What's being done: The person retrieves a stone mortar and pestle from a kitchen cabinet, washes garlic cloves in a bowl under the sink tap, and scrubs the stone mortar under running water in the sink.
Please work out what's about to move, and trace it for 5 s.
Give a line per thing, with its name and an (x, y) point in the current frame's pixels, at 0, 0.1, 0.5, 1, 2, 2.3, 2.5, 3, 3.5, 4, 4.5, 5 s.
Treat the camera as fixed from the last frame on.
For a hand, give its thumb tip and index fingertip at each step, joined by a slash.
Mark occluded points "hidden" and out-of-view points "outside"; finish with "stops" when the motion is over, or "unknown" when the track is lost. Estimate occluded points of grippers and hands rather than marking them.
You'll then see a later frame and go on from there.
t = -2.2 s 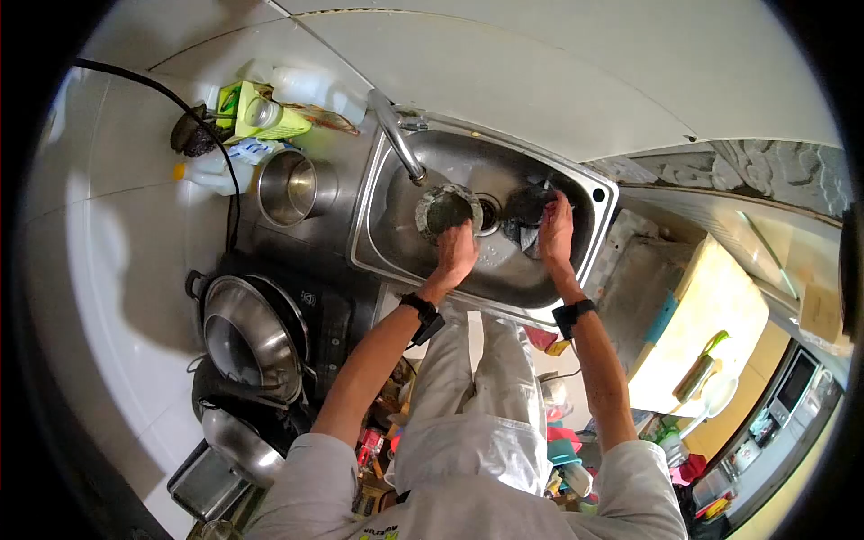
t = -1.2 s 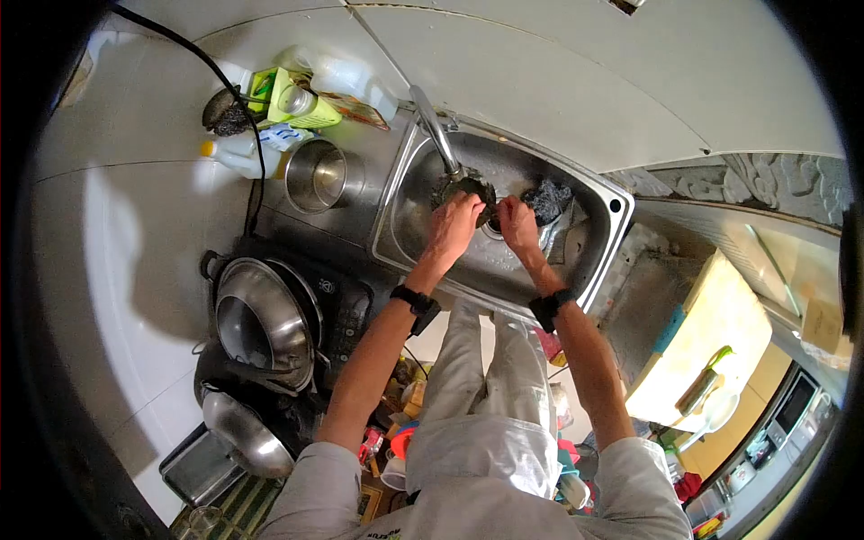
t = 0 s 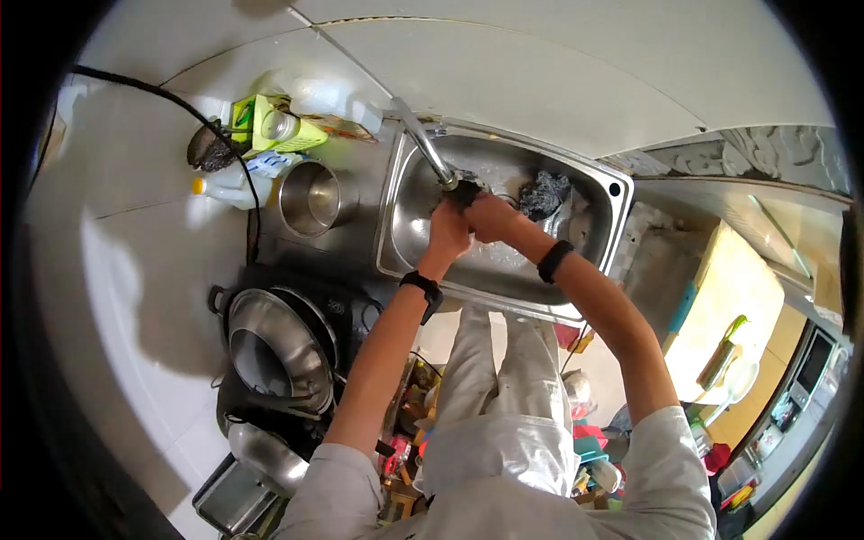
gray stone mortar: (462, 197) (459, 195) (459, 199) (458, 199) (460, 198) (457, 200) (459, 197) (457, 201) (459, 203) (459, 223) (456, 213) (452, 197)
left hand: (470, 223)/(469, 209) (471, 225)/(469, 212) (457, 236)/(458, 229) (459, 231)/(458, 232) (448, 231)/(450, 233) (449, 235)/(452, 233) (455, 227)/(456, 221) (452, 235)/(457, 227) (415, 228)/(414, 210) (409, 217)/(403, 199) (419, 222)/(415, 216) (431, 214)/(452, 221)
right hand: (481, 230)/(481, 229) (479, 225)/(476, 219) (472, 221)/(470, 213) (476, 213)/(466, 205) (471, 209)/(457, 196) (471, 216)/(467, 206) (471, 218)/(470, 214) (469, 229)/(468, 226) (445, 226)/(468, 224) (491, 200)/(479, 208) (460, 209)/(467, 216) (448, 236)/(448, 229)

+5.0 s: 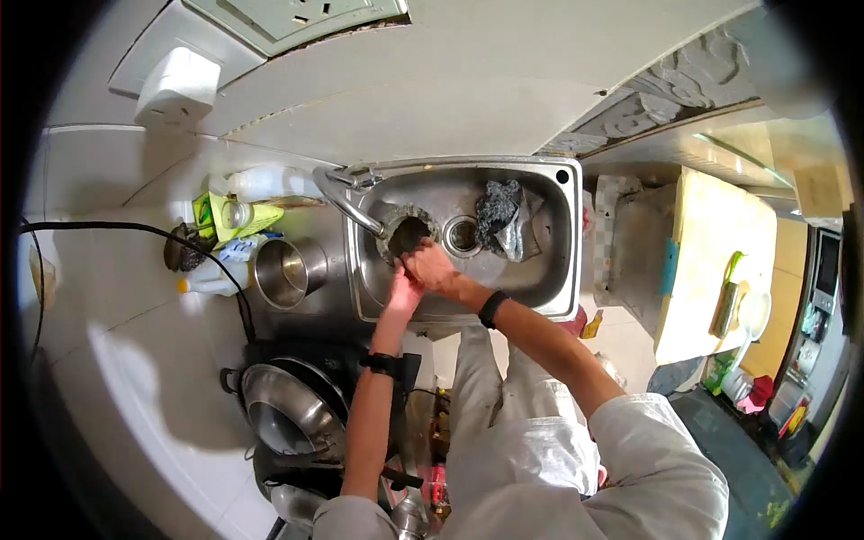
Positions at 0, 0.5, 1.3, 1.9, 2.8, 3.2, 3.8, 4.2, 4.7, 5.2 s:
gray stone mortar: (408, 235) (414, 237) (414, 237) (414, 237) (414, 237) (414, 237) (414, 237) (414, 237) (412, 236) (421, 221)
steel wool scrubber: (498, 208) (500, 201) (486, 211) (482, 237) (499, 232) (486, 245) (501, 244) (485, 243) (480, 234) (466, 221)
silver scouring cloth: (512, 239) (512, 239) (508, 242) (523, 231) (508, 221) stops
left hand: (394, 256)/(418, 255) (377, 242)/(372, 240) (461, 242)/(454, 227) (475, 251)/(471, 234) (484, 274)/(490, 231) (382, 233)/(375, 214) (376, 175)/(374, 165) (385, 198)/(378, 182) (443, 253)/(423, 238) (427, 253)/(431, 241)
right hand: (415, 272)/(413, 265) (484, 229)/(484, 208) (509, 218)/(518, 209) (505, 263)/(522, 210) (517, 241)/(500, 224) (502, 251)/(495, 233) (522, 251)/(508, 242) (501, 247)/(502, 229) (483, 236)/(490, 218) (463, 241)/(472, 207)

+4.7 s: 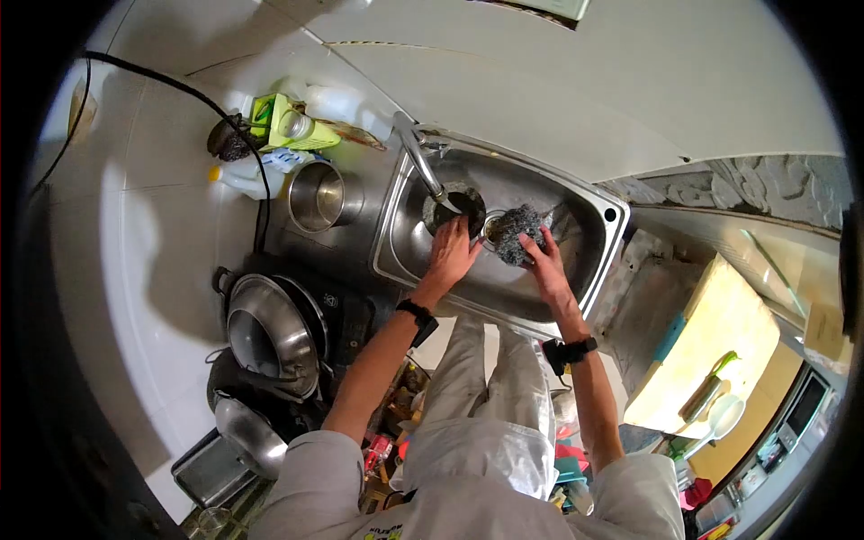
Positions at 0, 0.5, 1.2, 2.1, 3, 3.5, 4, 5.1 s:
steel wool scrubber: (517, 235) (509, 218) (472, 202) (463, 213) stops
left hand: (478, 238)/(465, 217) (463, 232)/(470, 222) (456, 235)/(429, 198) (476, 238)/(437, 187) (476, 238)/(439, 192) (477, 237)/(437, 190) (477, 237)/(441, 190) (479, 238)/(446, 198)
right hand: (523, 238)/(533, 224) (504, 234)/(523, 208) (450, 222)/(452, 215) (468, 218)/(465, 213) (460, 205)/(465, 196) (469, 218)/(457, 207) (465, 213)/(466, 209) (472, 214)/(472, 206)

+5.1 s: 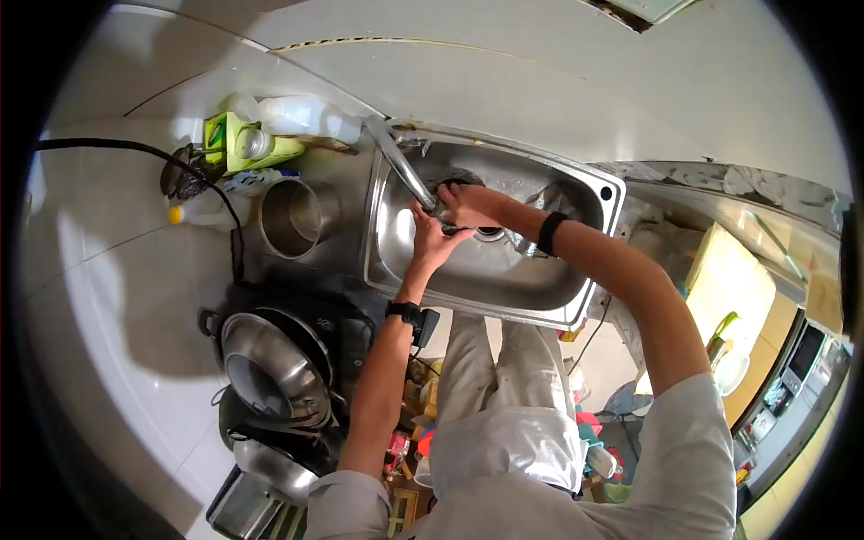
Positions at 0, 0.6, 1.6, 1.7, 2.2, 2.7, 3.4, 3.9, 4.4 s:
gray stone mortar: (458, 200) (454, 205) (457, 200) (457, 201) (452, 196) (454, 198) (454, 198) (465, 197) (472, 221)
steel wool scrubber: (451, 207) (451, 206) (549, 202) stops
left hand: (473, 235)/(431, 196) (474, 231)/(433, 193) (471, 240)/(451, 215) (471, 240)/(457, 216) (474, 218)/(471, 207) (462, 234)/(461, 227) (439, 235)/(434, 242) (417, 224)/(417, 223) (429, 210)/(424, 202)
right hand: (462, 211)/(460, 202) (452, 205)/(446, 193) (563, 224)/(571, 199) (561, 223)/(568, 198) (459, 212)/(456, 206) (447, 209)/(447, 204) (452, 238)/(453, 226) (452, 234)/(458, 220) (482, 216)/(482, 226)

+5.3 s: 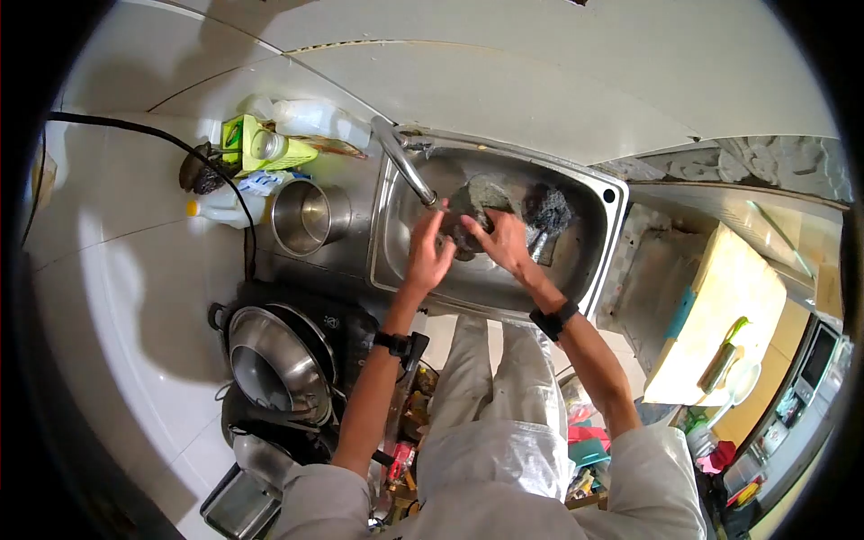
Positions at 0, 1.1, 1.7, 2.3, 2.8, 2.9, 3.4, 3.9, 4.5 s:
gray stone mortar: (479, 213) (453, 198) (458, 197) (458, 197) (455, 195) (452, 195) (452, 201) stops
left hand: (443, 235)/(435, 206) (426, 222)/(422, 216) (451, 176)/(462, 182) (429, 189)/(441, 190) (451, 228)/(451, 222) (468, 233)/(464, 225) (449, 228)/(452, 229) (470, 238)/(458, 226) (467, 246)/(454, 234)
right hand: (468, 220)/(485, 225) (440, 220)/(440, 208) (469, 180)/(446, 180) (428, 211)/(430, 203) (457, 210)/(461, 214) (467, 213)/(468, 206) (471, 219)/(462, 199) (479, 234)/(482, 233) (476, 224)/(479, 224)

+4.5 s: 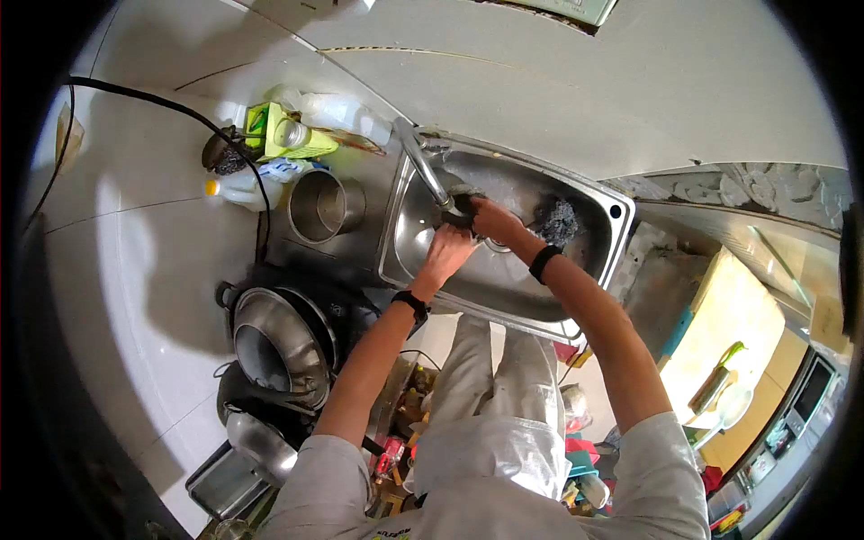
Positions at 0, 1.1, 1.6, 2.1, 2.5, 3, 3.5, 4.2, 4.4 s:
left hand: (475, 248)/(463, 236) (466, 238)/(457, 232) (474, 235)/(471, 225) (501, 232)/(487, 211) (498, 222)/(487, 201) (498, 227)/(479, 213) (498, 217)/(492, 210) (487, 237)/(485, 213) (476, 247)/(479, 227)
right hand: (485, 228)/(488, 228) (478, 227)/(479, 228) (490, 211)/(492, 210) (494, 213)/(486, 199) (452, 194)/(435, 164) (475, 190)/(472, 184) (489, 199)/(496, 187) stops

